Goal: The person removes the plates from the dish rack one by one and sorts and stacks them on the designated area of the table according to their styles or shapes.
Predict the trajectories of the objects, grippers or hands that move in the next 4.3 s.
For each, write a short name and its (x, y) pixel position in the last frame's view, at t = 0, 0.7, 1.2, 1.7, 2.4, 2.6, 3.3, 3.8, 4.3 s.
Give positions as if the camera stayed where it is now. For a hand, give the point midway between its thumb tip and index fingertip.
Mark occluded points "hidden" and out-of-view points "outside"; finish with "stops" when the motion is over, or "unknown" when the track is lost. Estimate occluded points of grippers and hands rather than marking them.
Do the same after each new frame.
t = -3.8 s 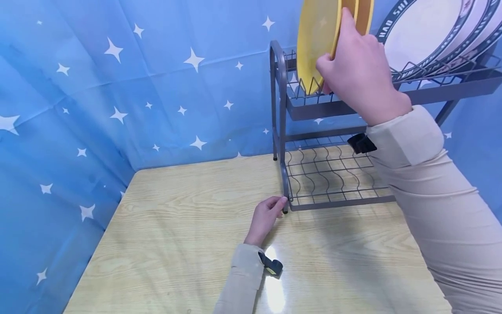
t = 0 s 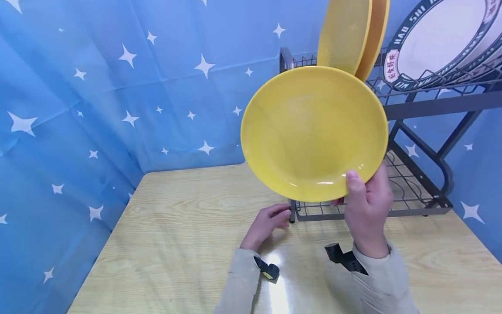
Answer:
yellow plate: (315, 133) (303, 143) (292, 157) (290, 164) (278, 171) (275, 174) (270, 173) (265, 174) (263, 175)
left hand: (296, 210) (274, 192) (240, 181) (250, 187) (239, 182) (236, 182) (232, 180) (226, 178) (224, 178)
right hand: (359, 168) (349, 169) (344, 169) (349, 160) (332, 160) (330, 163) (325, 164) stops

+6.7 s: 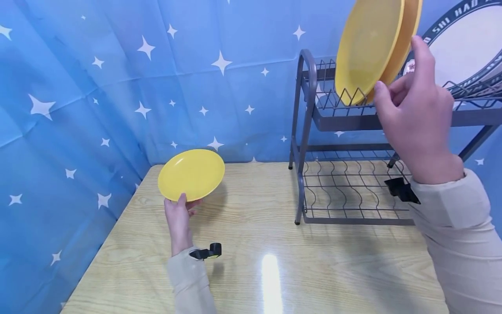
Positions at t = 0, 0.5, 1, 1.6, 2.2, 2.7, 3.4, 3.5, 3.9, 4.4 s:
yellow plate: (191, 175) (183, 183) (189, 188) (192, 189) (189, 189) stops
left hand: (186, 191) (183, 199) (190, 202) (189, 203) (187, 204) (185, 206) (185, 210) (185, 210) (181, 208) (181, 207)
right hand: (403, 57) (398, 47) (393, 43) (393, 42) (386, 50) (390, 49) (393, 48) (395, 47) (394, 46) (404, 41)

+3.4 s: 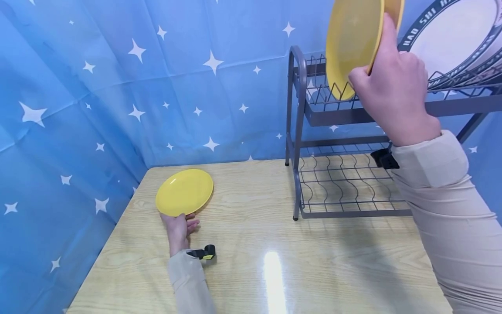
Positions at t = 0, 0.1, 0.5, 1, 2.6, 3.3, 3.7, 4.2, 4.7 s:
yellow plate: (355, 44) (355, 43) (353, 45) (355, 41) (359, 55) (312, 130) (300, 147) (286, 163) (282, 170)
left hand: (183, 211) (183, 211) (179, 209) (179, 208) (217, 172) (228, 172) (234, 170) (233, 176) (240, 186)
right hand: (378, 42) (380, 41) (379, 40) (389, 35) (396, 93) (353, 163) (345, 171) (335, 176) (332, 174)

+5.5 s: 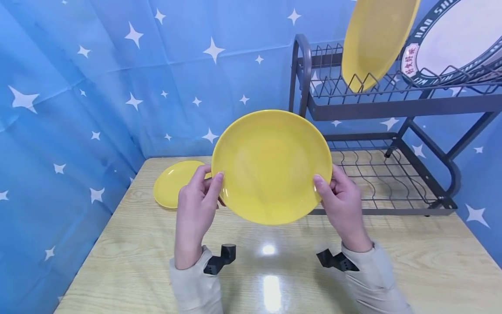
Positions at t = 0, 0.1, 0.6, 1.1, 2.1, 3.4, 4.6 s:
yellow plate: (271, 167) (271, 168) (267, 168) (269, 172) (251, 165) (168, 161) (179, 180)
left hand: (229, 174) (228, 173) (225, 171) (230, 175) (215, 171) (159, 181) (174, 198)
right hand: (322, 174) (320, 173) (317, 173) (320, 169) (316, 170) (376, 141) (424, 65)

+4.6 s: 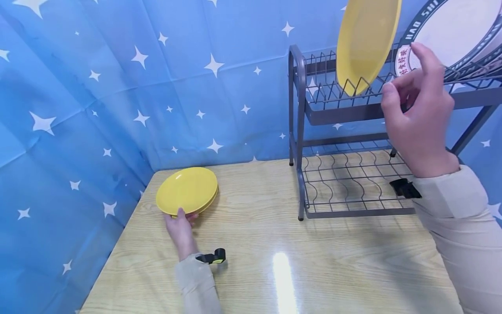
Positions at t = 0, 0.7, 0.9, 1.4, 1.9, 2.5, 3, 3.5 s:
right hand: (409, 66) (401, 51) (395, 45) (402, 33) (396, 33) (398, 32) (401, 28) unknown

